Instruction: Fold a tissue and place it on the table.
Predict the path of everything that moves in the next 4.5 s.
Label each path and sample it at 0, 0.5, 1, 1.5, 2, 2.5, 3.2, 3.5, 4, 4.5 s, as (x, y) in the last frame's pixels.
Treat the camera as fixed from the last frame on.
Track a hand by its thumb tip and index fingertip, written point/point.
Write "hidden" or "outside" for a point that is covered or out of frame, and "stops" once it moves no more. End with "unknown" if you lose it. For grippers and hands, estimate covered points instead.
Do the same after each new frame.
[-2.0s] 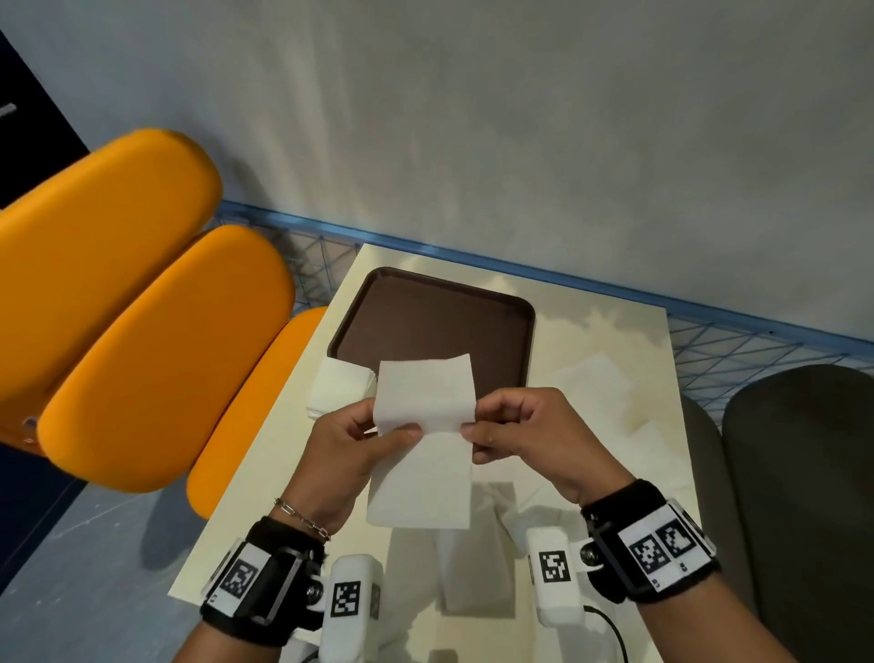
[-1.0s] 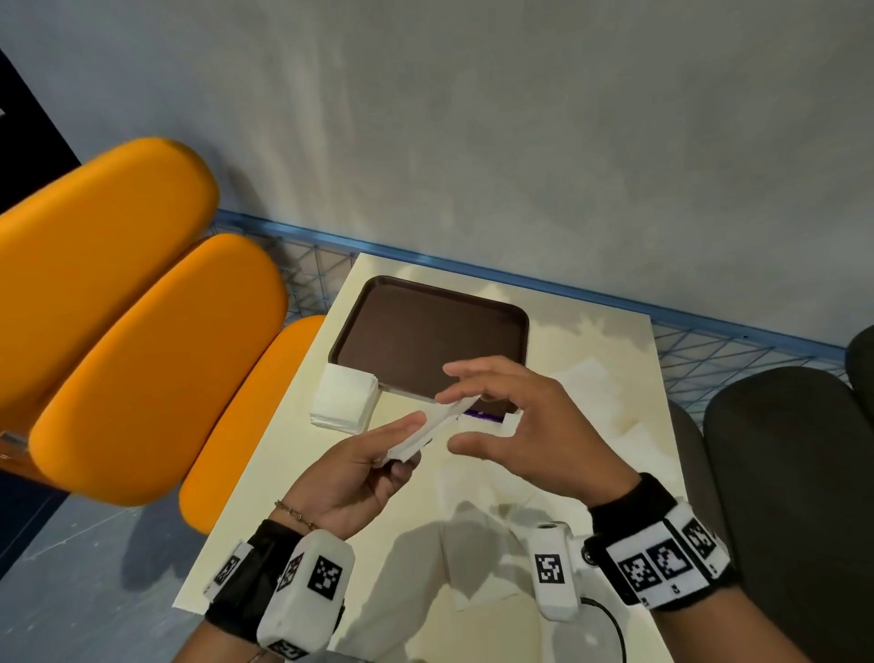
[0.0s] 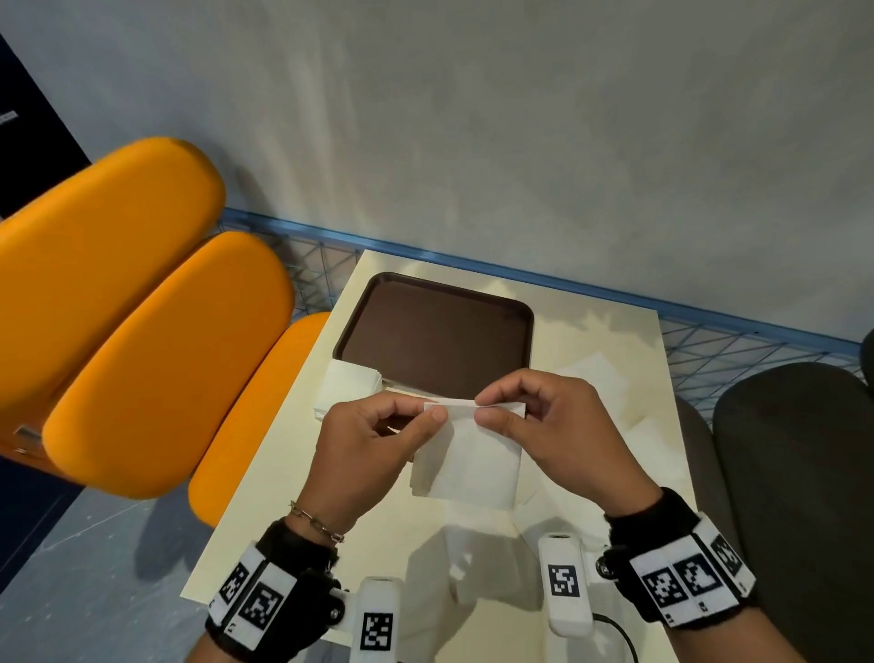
white paper tissue: (468, 452) (457, 435) (463, 420) (471, 417) (494, 464) (489, 488) (404, 452) (351, 402) (342, 378) (343, 382)
left hand: (433, 412)/(434, 405) (424, 402)/(419, 386) (420, 382)/(409, 345) (426, 382)/(409, 333) (469, 432)/(472, 425) (458, 453)/(453, 455) (387, 429)/(385, 428) (343, 393)/(343, 404) (322, 394)/(320, 395) (320, 405)/(317, 404)
right hand: (481, 414)/(483, 406) (491, 405)/(492, 402) (491, 390)/(500, 386) (504, 383)/(511, 360) (495, 418)/(487, 374) (495, 453)/(493, 442) (422, 430)/(423, 430) (366, 402)/(368, 393) (361, 387)/(375, 394) (364, 386)/(377, 392)

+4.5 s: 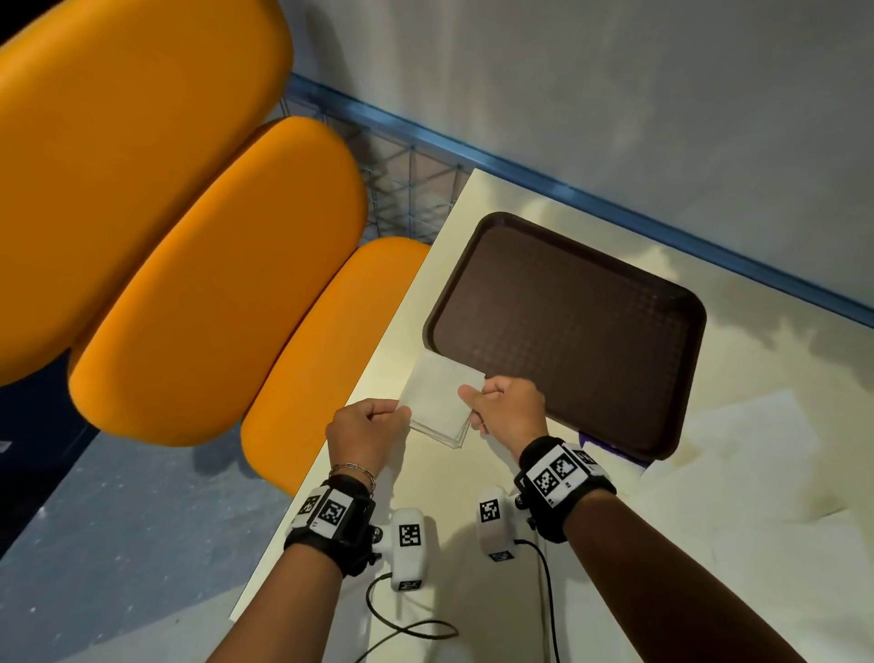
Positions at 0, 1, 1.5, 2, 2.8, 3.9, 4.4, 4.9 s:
white paper tissue: (579, 615) (579, 615) (579, 615) (578, 601) (686, 654) outside outside outside
left hand: (404, 409)/(401, 407) (541, 553)/(548, 551) (566, 596)/(544, 576) (577, 596)/(568, 618) outside/(661, 633) outside/(686, 658) outside outside
right hand: (464, 390)/(482, 409) (581, 582)/(582, 498) (580, 584)/(586, 509) (586, 586)/(600, 496) outside/(769, 649) outside outside outside

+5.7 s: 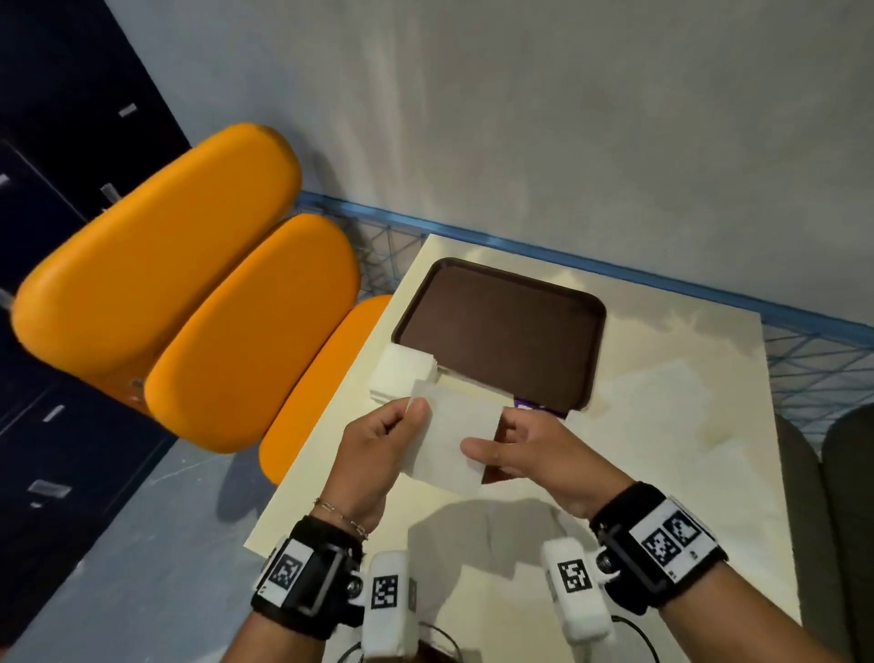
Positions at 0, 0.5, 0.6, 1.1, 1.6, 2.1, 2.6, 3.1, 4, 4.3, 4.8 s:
white paper tissue: (452, 436) (399, 380) stops
white paper tissue: (523, 549) (523, 549) (523, 549) (523, 549) (523, 549) (523, 549) (523, 549) (523, 549) (518, 513) (528, 517) (532, 518)
left hand: (421, 402)/(436, 413) (375, 384)/(376, 386) (374, 377)/(376, 380) (375, 376)/(375, 378) (379, 375)/(371, 370) (391, 402)/(394, 375) (415, 395)/(415, 385) (487, 522)/(481, 514) (497, 484)/(502, 486) (503, 489)/(508, 490) (505, 490)/(512, 492)
right hand: (463, 443)/(459, 423) (410, 384)/(414, 389) (409, 378)/(415, 386) (411, 380)/(420, 387) (413, 377)/(433, 359) (406, 394)/(418, 357) (476, 464)/(479, 420) (511, 522)/(503, 451) (545, 473)/(560, 458) (551, 475)/(563, 455) (555, 468)/(569, 453)

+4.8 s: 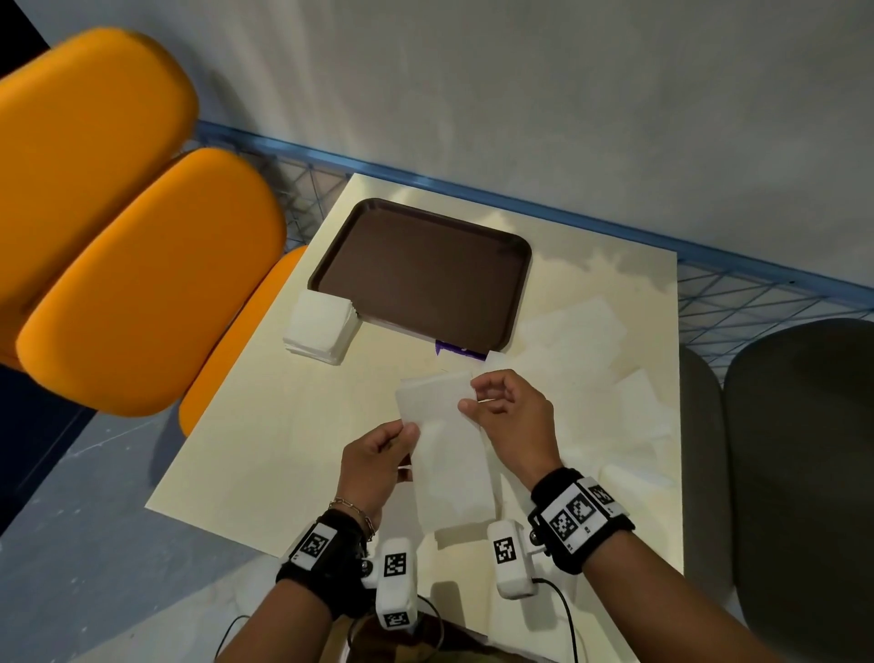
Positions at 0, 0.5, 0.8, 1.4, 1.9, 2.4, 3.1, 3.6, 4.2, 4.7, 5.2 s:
white paper tissue: (447, 452) (444, 461) (457, 481) (448, 432) (451, 429) (430, 424) (434, 423) (457, 430) (481, 449) (465, 446) (459, 430)
left hand: (414, 427)/(421, 429) (413, 436)/(420, 438) (420, 449)/(406, 438) (432, 407)/(438, 412) (432, 423)/(403, 364) (440, 443)/(424, 415) (422, 396)/(434, 383) (444, 407)/(437, 349) (449, 419)/(447, 401) (424, 408)/(427, 373) (431, 405)/(432, 384)
right hand: (461, 401)/(475, 387) (458, 415)/(468, 408) (459, 431)/(465, 428) (478, 417)/(485, 383) (489, 427)/(485, 400) (472, 425)/(466, 419) (479, 412)/(485, 402) (484, 407)/(487, 404) (497, 397)/(504, 390) (484, 391)/(480, 371) (478, 382)/(470, 367)

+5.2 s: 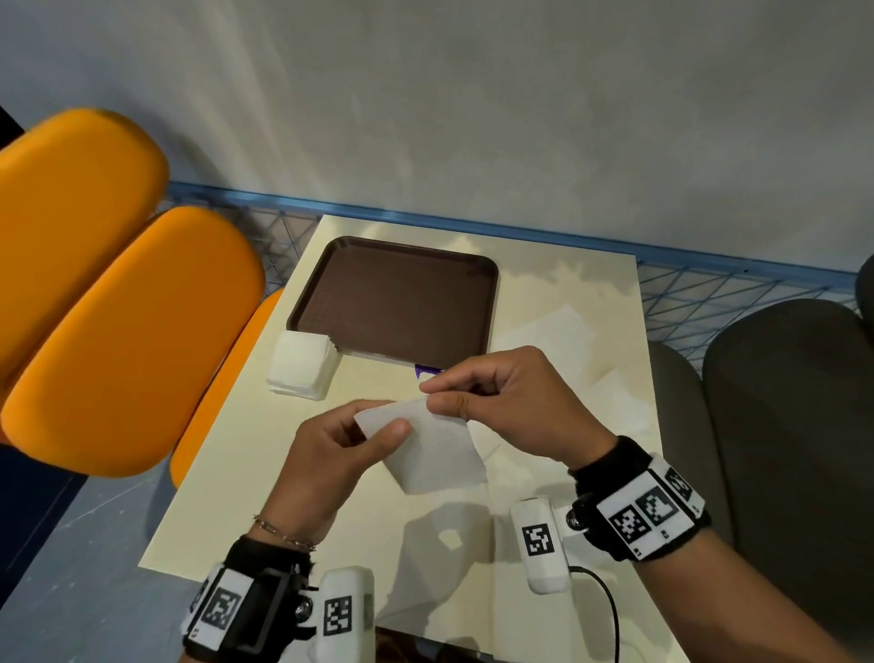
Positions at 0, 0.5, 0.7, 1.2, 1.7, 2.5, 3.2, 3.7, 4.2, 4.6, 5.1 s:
white paper tissue: (426, 446) (426, 434) (420, 429) (366, 416) (299, 389) (297, 356) stops
white paper tissue: hidden hidden hidden hidden hidden hidden hidden (449, 471) (449, 471) (454, 464) (444, 453)
left hand: (399, 426)/(400, 406) (374, 397)/(382, 394) (369, 391)/(374, 388) (336, 424)/(339, 431) (275, 409)/(272, 412) (278, 358)/(273, 365) (301, 371)/(299, 354) (343, 395)/(344, 392) (444, 461)/(415, 421) (439, 460)/(400, 445) (430, 454)/(425, 461)
right hand: (440, 399)/(432, 385) (447, 382)/(443, 372) (440, 378)/(437, 366) (387, 377)/(388, 357) (316, 388)/(315, 388) (312, 359)/(321, 368) (312, 353)/(331, 365) (444, 479)/(450, 434) (453, 485)/(458, 432) (455, 490)/(473, 428) (445, 464)/(479, 415)

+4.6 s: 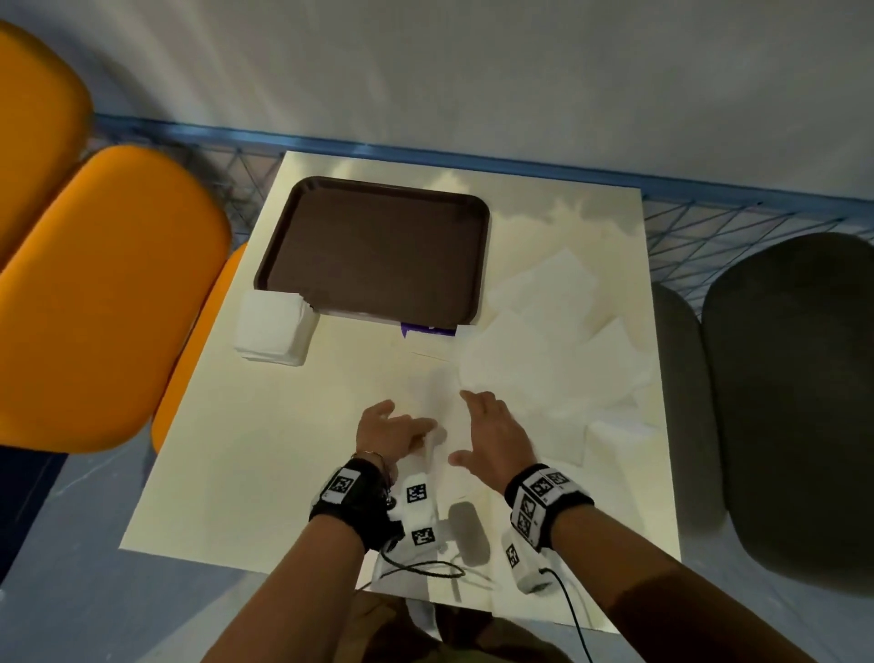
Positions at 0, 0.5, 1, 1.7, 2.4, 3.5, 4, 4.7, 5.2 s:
white paper tissue: (447, 424) (436, 416) (421, 402) (345, 413) (341, 367) (299, 389) (285, 390) (285, 417) (290, 415)
left hand: (431, 424)/(389, 409) (421, 422)/(416, 430) (386, 404)/(390, 393) (272, 390)/(283, 367) (313, 404)/(304, 391) (188, 362)/(194, 339) (153, 356)/(168, 299) (159, 376)/(182, 342) (180, 376)/(179, 339)
right hand: (449, 454)/(466, 389) (437, 431)/(472, 376) (435, 407)/(437, 377) (394, 376)/(360, 365) (363, 350)/(343, 343) (268, 361)/(281, 357) (255, 355)/(261, 351) (234, 371)/(247, 371) (253, 379)/(273, 361)

